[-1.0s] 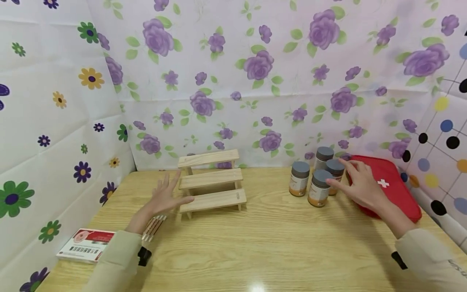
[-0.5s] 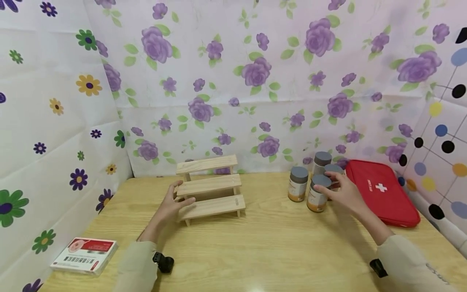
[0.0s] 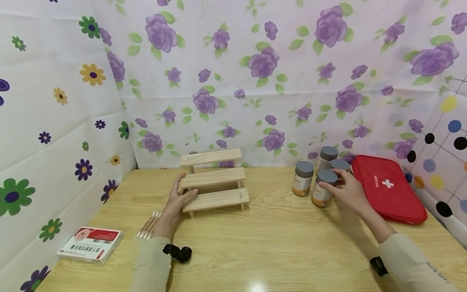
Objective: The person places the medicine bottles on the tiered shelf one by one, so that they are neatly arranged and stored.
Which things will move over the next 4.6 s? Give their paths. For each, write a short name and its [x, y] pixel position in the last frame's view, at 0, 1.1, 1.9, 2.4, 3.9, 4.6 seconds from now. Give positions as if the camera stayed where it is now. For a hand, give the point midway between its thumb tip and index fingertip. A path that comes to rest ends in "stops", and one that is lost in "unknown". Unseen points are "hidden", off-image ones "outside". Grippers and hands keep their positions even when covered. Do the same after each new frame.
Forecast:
medicine bottle with gray cap: [324, 188] [329, 176] [294, 148] [258, 141] [196, 144] [195, 144]
right hand: [321, 176] [327, 161] [292, 131] [255, 125] [190, 130] [206, 130]

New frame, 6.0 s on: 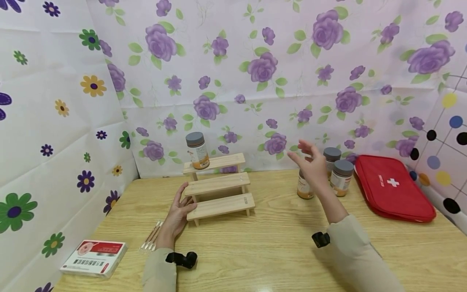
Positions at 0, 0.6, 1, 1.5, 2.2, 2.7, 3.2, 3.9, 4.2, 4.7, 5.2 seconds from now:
medicine bottle with gray cap: [304, 187] [304, 187] [304, 187] [307, 182] [307, 181] [305, 181] [289, 183] [261, 149] [245, 141] [233, 139] [224, 147]
right hand: [289, 146] [302, 151] [301, 159] [301, 167] [302, 169] [300, 168] [284, 171] [258, 138] [242, 129] [228, 126] [218, 134]

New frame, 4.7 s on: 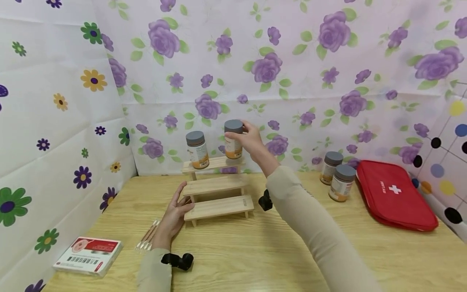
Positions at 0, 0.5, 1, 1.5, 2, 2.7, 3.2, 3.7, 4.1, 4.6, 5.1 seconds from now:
medicine bottle with gray cap: [233, 140] [224, 147] stops
right hand: [229, 126] [219, 134] [219, 134] [223, 135] [242, 139] [276, 155] [287, 155] [301, 148] [320, 144] [342, 146] [344, 157]

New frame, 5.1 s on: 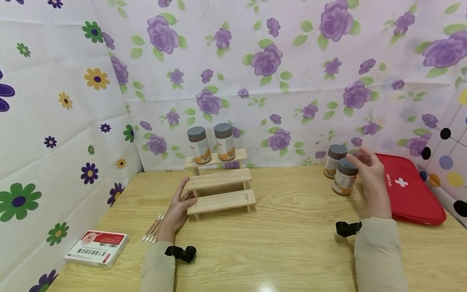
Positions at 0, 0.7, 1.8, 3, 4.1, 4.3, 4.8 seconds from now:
medicine bottle with gray cap: [345, 177] [343, 176] [338, 175] [292, 162] [228, 158] [215, 160] [207, 164]
right hand: [348, 150] [345, 157] [333, 159] [290, 147] [223, 142] [209, 145] [201, 149]

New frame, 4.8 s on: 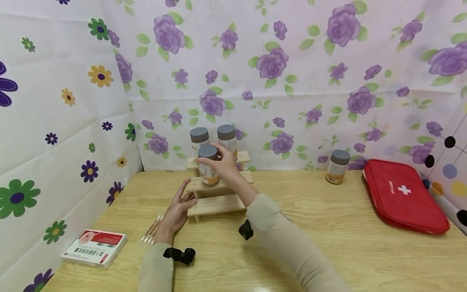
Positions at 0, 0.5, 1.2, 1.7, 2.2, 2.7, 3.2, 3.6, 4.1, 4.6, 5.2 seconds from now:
medicine bottle with gray cap: [337, 167] [337, 167] [337, 167] [337, 167] [337, 167] [337, 167] [337, 167] [337, 167] [339, 164] [336, 163] [327, 156]
right hand: [203, 150] [202, 151] [204, 151] [228, 156] [277, 156] [316, 153] [342, 155] [340, 153] [337, 155] [337, 153] [331, 145]

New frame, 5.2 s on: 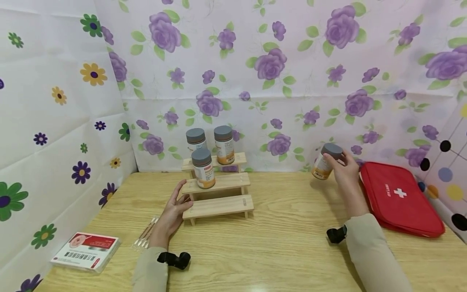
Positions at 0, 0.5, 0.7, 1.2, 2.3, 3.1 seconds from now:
medicine bottle with gray cap: [326, 161] [307, 157] [302, 156] [274, 156] [229, 166] [227, 166]
right hand: [328, 148] [308, 144] [301, 144] [273, 144] [227, 154] [224, 154]

